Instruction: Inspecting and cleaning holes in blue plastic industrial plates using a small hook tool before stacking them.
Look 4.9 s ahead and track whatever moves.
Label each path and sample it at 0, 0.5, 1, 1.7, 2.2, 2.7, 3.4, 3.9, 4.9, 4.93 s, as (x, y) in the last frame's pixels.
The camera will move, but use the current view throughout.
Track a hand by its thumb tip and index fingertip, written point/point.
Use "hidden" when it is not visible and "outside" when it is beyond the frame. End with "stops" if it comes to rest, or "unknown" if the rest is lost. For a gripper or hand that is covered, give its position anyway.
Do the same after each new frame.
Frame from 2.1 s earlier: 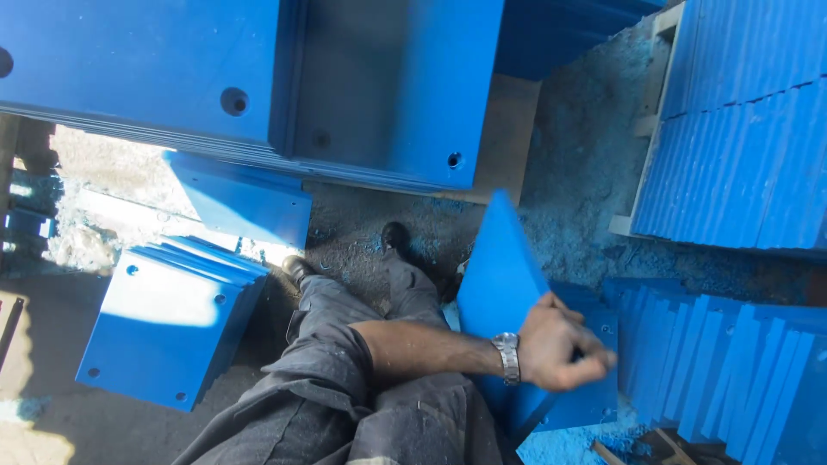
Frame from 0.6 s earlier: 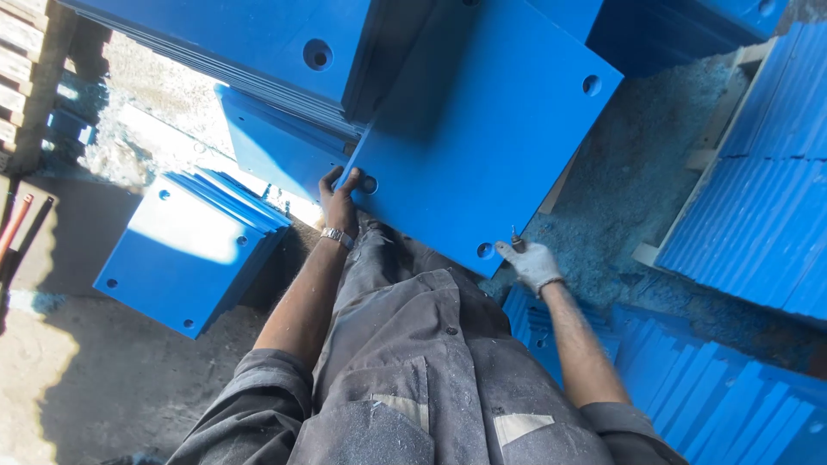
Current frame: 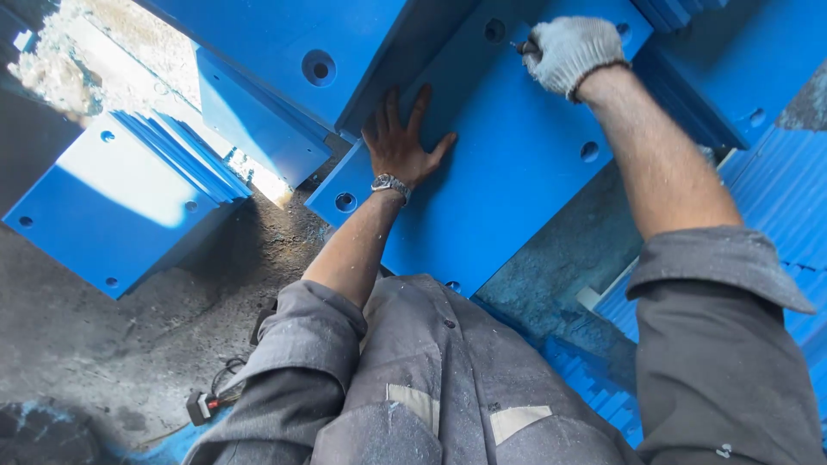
blue plastic plate with corner holes: (472, 149) (463, 135) (456, 131) (483, 141) (499, 148) (487, 145) (493, 140) (490, 140) (458, 151) (459, 151)
small hook tool: (525, 48) (521, 19) (564, 72) (622, 143) (623, 148) (604, 184) (576, 235) (535, 248) (501, 209) (503, 209)
left hand: (452, 136)/(424, 88) (452, 138)/(427, 90) (452, 134)/(426, 83) (463, 137)/(435, 86) (462, 140)/(435, 88) (462, 141)/(435, 88) (421, 253)/(456, 230) (453, 245)/(496, 195) (448, 219)/(490, 168) (448, 219)/(490, 169)
right hand: (526, 54)/(537, 46) (526, 24)/(540, 26) (509, 31)/(523, 35) (621, 143)/(641, 127) (630, 149)/(644, 138) (604, 153)/(622, 158) (579, 246)/(582, 236) (532, 253)/(539, 244) (502, 209)/(512, 218) (506, 210)/(517, 217)

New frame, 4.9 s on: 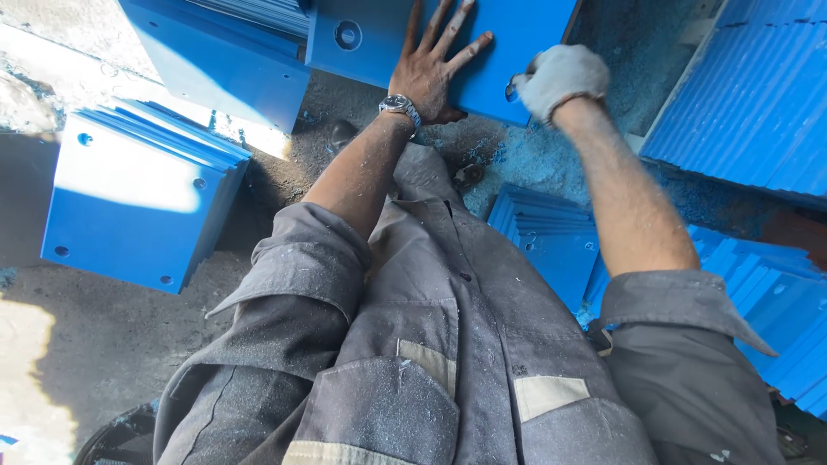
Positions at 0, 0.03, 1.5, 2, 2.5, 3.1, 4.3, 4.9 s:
blue plastic plate with corner holes: (446, 28) (447, 28) (482, 30) (486, 6) outside outside outside outside
small hook tool: (519, 81) (522, 80) (568, 95) (396, 44) (386, 26) hidden (382, 27) (501, 91)
left hand: (461, 119)/(491, 33) (461, 119)/(492, 33) (383, 79)/(361, 76) (374, 73)/(353, 76) (376, 75)/(345, 77) (376, 72)/(340, 73) (376, 75)/(344, 76) (367, 74)/(347, 81)
right hand: (520, 80)/(535, 88) (526, 79)/(541, 84) (556, 94)/(582, 86) (401, 50)/(411, 33) (387, 28)/(407, 18) (362, 36)/(386, 21) (380, 23)/(399, 7) (492, 112)/(508, 103)

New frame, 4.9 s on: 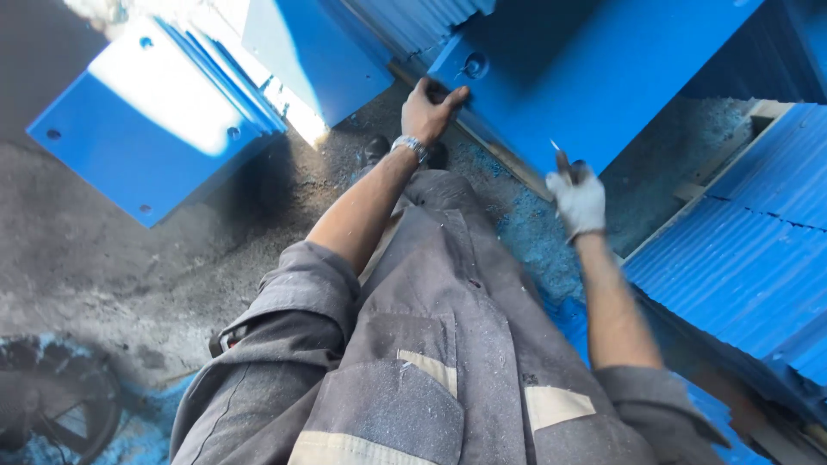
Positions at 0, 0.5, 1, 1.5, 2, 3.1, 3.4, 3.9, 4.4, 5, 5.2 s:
blue plastic plate with corner holes: (594, 58) (605, 35) (641, 24) (654, 51) stops
blue plastic plate with corner holes: (317, 58) (317, 58) (317, 58) (317, 58) (317, 58) (317, 58) (317, 58) (317, 58) (395, 22) (363, 87) (383, 133)
small hook tool: (562, 161) (583, 187) (587, 193) (619, 90) outside (607, 244) (631, 252) (481, 123) (474, 87) hidden hidden
left hand: (467, 92)/(441, 90) (462, 71)/(462, 86) (444, 96)/(449, 108) (366, 230)/(366, 235) (366, 221)/(369, 226) (377, 209)/(378, 215) (373, 204)/(372, 209) (390, 180)/(380, 180) outside outside/(336, 39) (339, 54)/(347, 79)
right hand: (549, 174)/(560, 174) (568, 185)/(561, 198) (575, 192)/(573, 202) (459, 168)/(452, 144) outside (612, 259)/(593, 241) (622, 240)/(634, 236) (479, 132)/(487, 127) (454, 101)/(471, 87) (418, 165)/(425, 154) (435, 201)/(442, 188)

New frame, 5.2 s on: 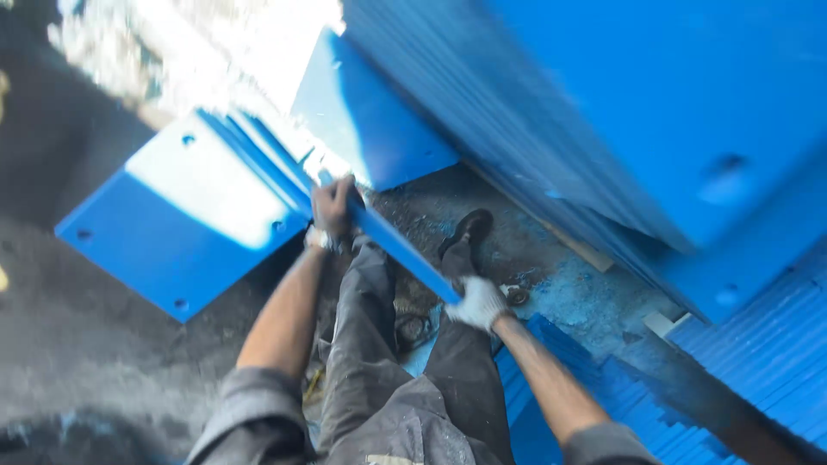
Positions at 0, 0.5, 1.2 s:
blue plastic plate with corner holes: (394, 245) (549, 391) outside
left hand: (349, 173)/(357, 190) (620, 346)/(604, 341) outside
right hand: (449, 307)/(455, 288) outside/(533, 454) (623, 455)/(661, 443)

